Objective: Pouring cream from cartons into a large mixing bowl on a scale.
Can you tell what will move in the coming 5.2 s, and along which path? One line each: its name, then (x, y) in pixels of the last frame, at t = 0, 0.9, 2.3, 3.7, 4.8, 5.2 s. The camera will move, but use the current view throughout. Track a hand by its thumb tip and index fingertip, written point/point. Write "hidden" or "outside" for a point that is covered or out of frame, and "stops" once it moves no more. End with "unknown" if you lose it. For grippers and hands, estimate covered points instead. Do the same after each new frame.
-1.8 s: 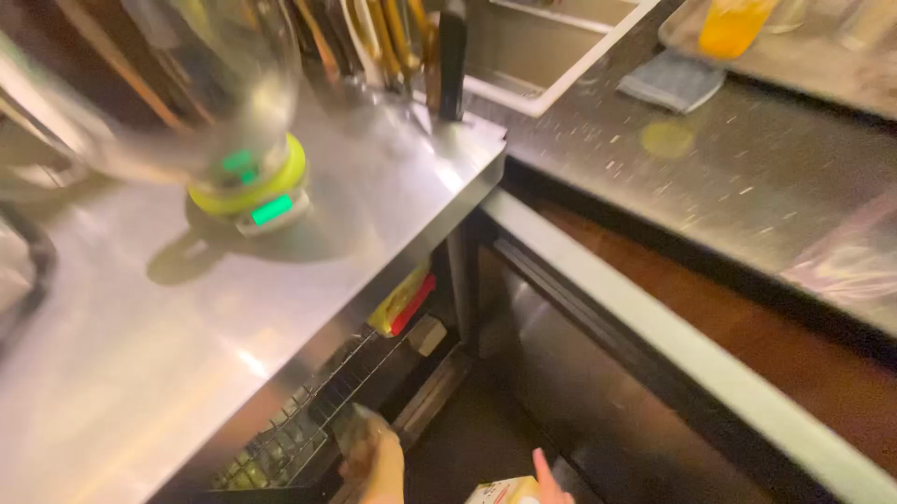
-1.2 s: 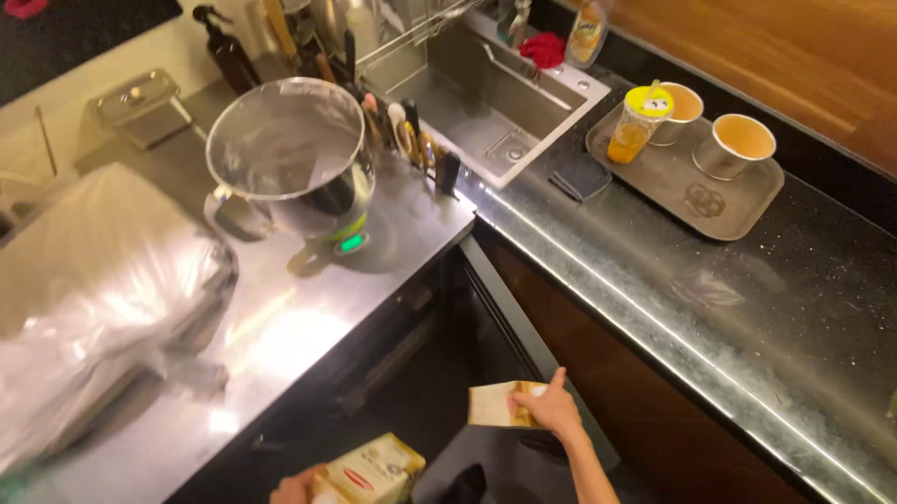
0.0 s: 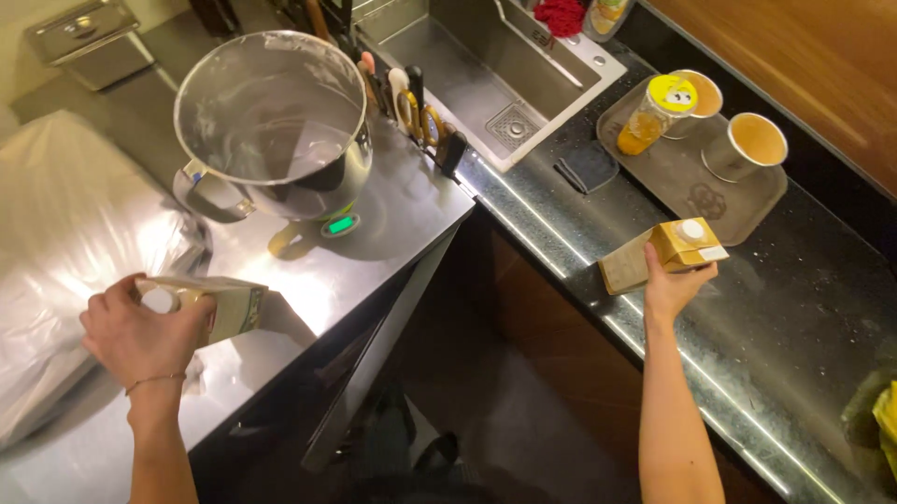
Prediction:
gold and white cream carton: (659, 256) (427, 204) (414, 46) (297, 44) (212, 17) (228, 21)
gold and white cream carton: (203, 309) (184, 280) stops
white screw cap: (691, 230) (413, 191) (385, 211) stops
left hand: (204, 305)/(145, 286) (376, 211)/(368, 173) (395, 220)/(376, 206) (155, 75)/(65, 9) outside outside
right hand: (646, 245)/(720, 247) (415, 220)/(458, 168) (399, 73)/outside (284, 146)/(227, 124) outside outside

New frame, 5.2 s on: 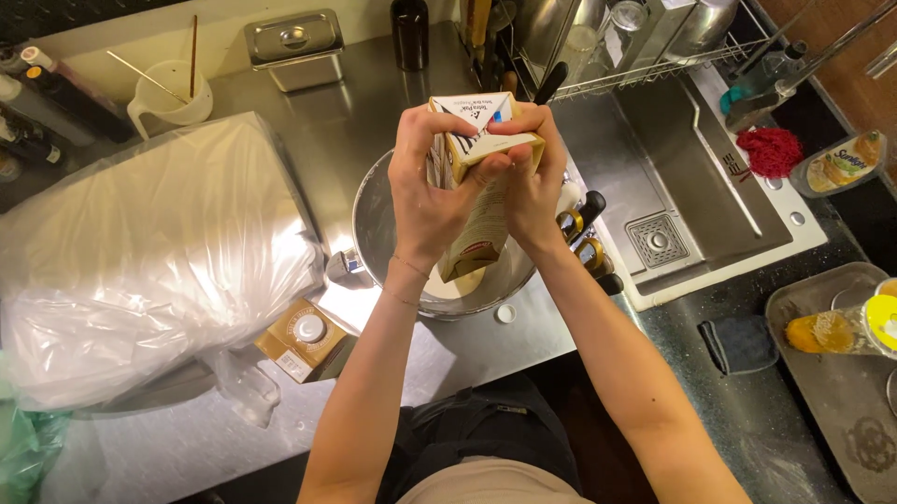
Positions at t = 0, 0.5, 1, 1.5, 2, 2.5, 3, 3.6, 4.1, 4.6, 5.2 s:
gold and white cream carton: (476, 182) (477, 192) (472, 195) (478, 193) (467, 172) (460, 166) (465, 151) (451, 136) (460, 119) (468, 117) (453, 110)
left hand: (509, 161)/(464, 132) (499, 141)/(462, 150) (487, 122)/(457, 133) (485, 122)/(445, 154) (482, 127)/(427, 118) (445, 143)/(430, 148) (451, 122)/(435, 127) (437, 157)/(419, 165) (460, 153)/(428, 165) (471, 183)/(425, 175) (459, 175)/(427, 177)
right hand: (520, 151)/(501, 132) (511, 131)/(506, 155) (524, 112)/(509, 148) (531, 116)/(497, 151) (541, 84)/(513, 137) (474, 155)/(451, 147) (469, 144)/(454, 141) (463, 155)/(447, 155) (480, 132)/(462, 164) (488, 131)/(464, 155) (474, 116)/(455, 138)

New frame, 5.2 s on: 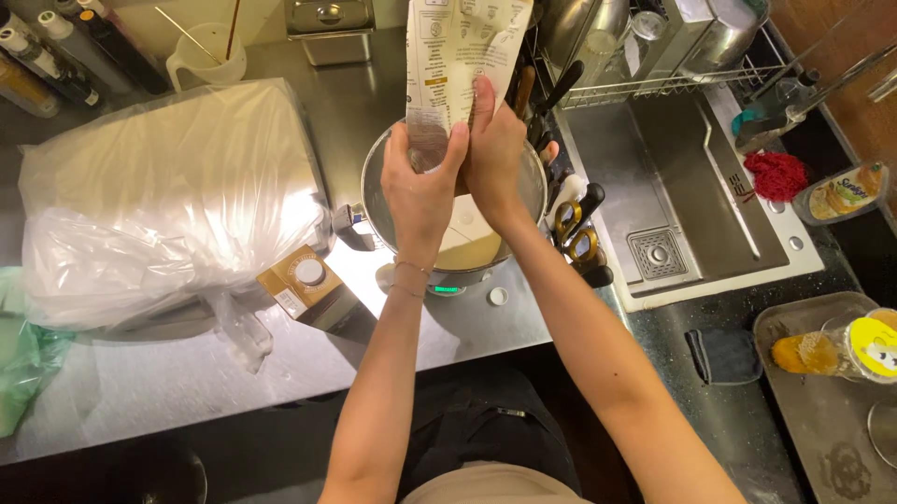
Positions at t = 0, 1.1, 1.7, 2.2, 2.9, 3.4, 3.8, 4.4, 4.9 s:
gold and white cream carton: (465, 73) (455, 83) (451, 78) (455, 80) (448, 77) (465, 86) (471, 85) (456, 95) (453, 82)
left hand: (463, 129)/(435, 132) (467, 132)/(433, 130) (472, 118)/(417, 116) (471, 110)/(432, 110) (465, 110)/(438, 108) (439, 141)/(415, 133) (427, 150)/(412, 130) (454, 150)/(421, 144) (483, 172)/(461, 143)
right hand: (484, 81)/(466, 106) (478, 81)/(467, 127) (479, 75)/(469, 114) (480, 81)/(468, 88) (473, 81)/(471, 106) (457, 148)/(456, 133) (467, 146)/(470, 122) (463, 156)/(471, 124) (436, 117)/(470, 45)

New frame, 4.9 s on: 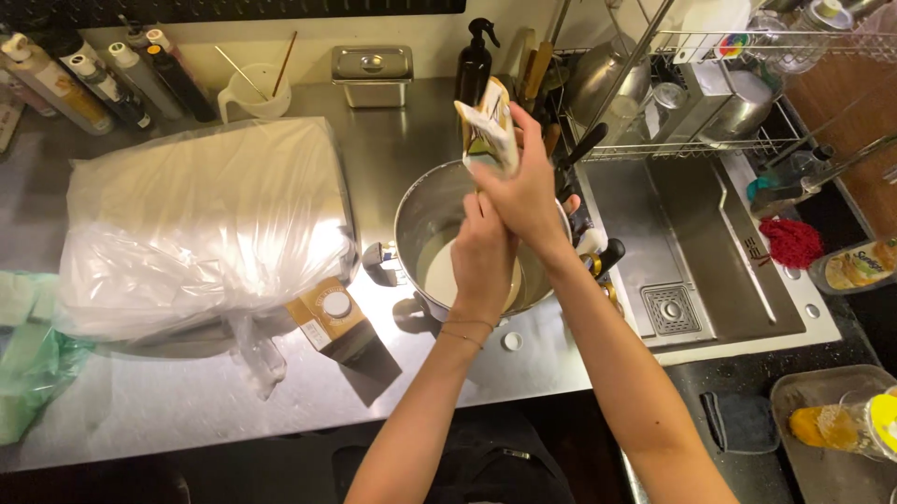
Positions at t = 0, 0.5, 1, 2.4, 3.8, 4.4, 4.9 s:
gold and white cream carton: (491, 140) (486, 194) (506, 203) (497, 145) (474, 126) (465, 126) (494, 135)
left hand: (512, 224)/(493, 195) (493, 198)/(464, 141) (495, 139)/(466, 186) (490, 110)/(486, 113) (478, 133)/(481, 133) (453, 128)/(455, 118) (507, 201)/(500, 170)
right hand: (472, 170)/(510, 109) (502, 208)/(498, 175) (535, 164)/(533, 192) (536, 139)/(507, 151) (518, 136)/(495, 165) (485, 212)/(506, 172) (521, 204)/(526, 166)

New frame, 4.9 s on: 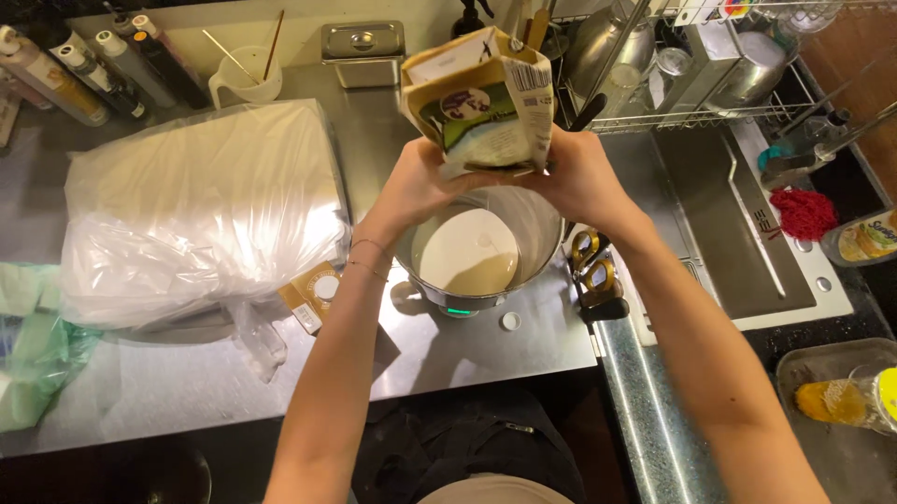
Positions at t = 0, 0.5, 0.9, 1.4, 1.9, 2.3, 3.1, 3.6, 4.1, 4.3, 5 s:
gold and white cream carton: (476, 109) (483, 150) (483, 157) (477, 160) (482, 156) (487, 151) (495, 133) (469, 110) (504, 123) (498, 123) (507, 130)
left hand: (492, 178)/(484, 146) (467, 182)/(473, 162) (471, 169)/(461, 145) (475, 188)/(459, 162) (472, 191)/(449, 136) (490, 154)/(462, 125) (484, 141)/(469, 130) (454, 108)/(454, 115) (490, 127)/(478, 131) (490, 128)/(476, 132) (470, 191)/(472, 172)
right hand: (508, 181)/(512, 141) (508, 178)/(505, 150) (517, 162)/(520, 140) (503, 189)/(505, 165) (497, 209)/(501, 182) (501, 142)/(513, 122) (553, 82)/(535, 119) (525, 134)/(500, 151) (590, 141)/(555, 129) (573, 125)/(538, 141) (588, 115)/(539, 137)

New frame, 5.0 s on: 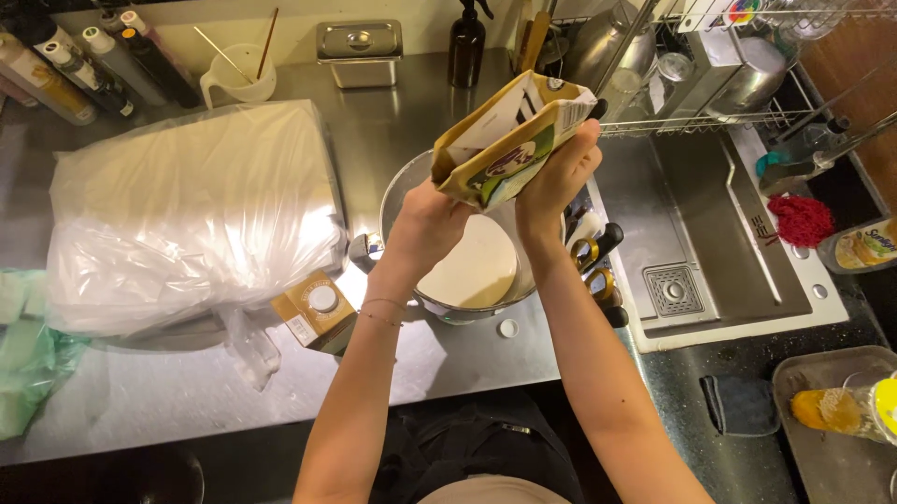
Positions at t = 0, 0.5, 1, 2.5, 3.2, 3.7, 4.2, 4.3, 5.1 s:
gold and white cream carton: (512, 140) (462, 127) (476, 149) (479, 164) (487, 186) (463, 161) (481, 177) (481, 176) (455, 123)
left hand: (473, 201)/(475, 182) (447, 197)/(445, 185) (448, 200)/(450, 175) (487, 213)/(477, 177) (464, 215)/(455, 175) (446, 156)/(436, 132) (449, 135)/(460, 143) (452, 132)/(461, 143) (401, 62)/(415, 105)
right hand: (595, 126)/(544, 147) (512, 160)/(502, 119) (506, 179)/(506, 147) (509, 210)/(508, 166) (509, 212)/(514, 180) (490, 211)/(516, 142) (512, 130)/(523, 174) (517, 125)/(521, 170) (502, 127)/(500, 130)

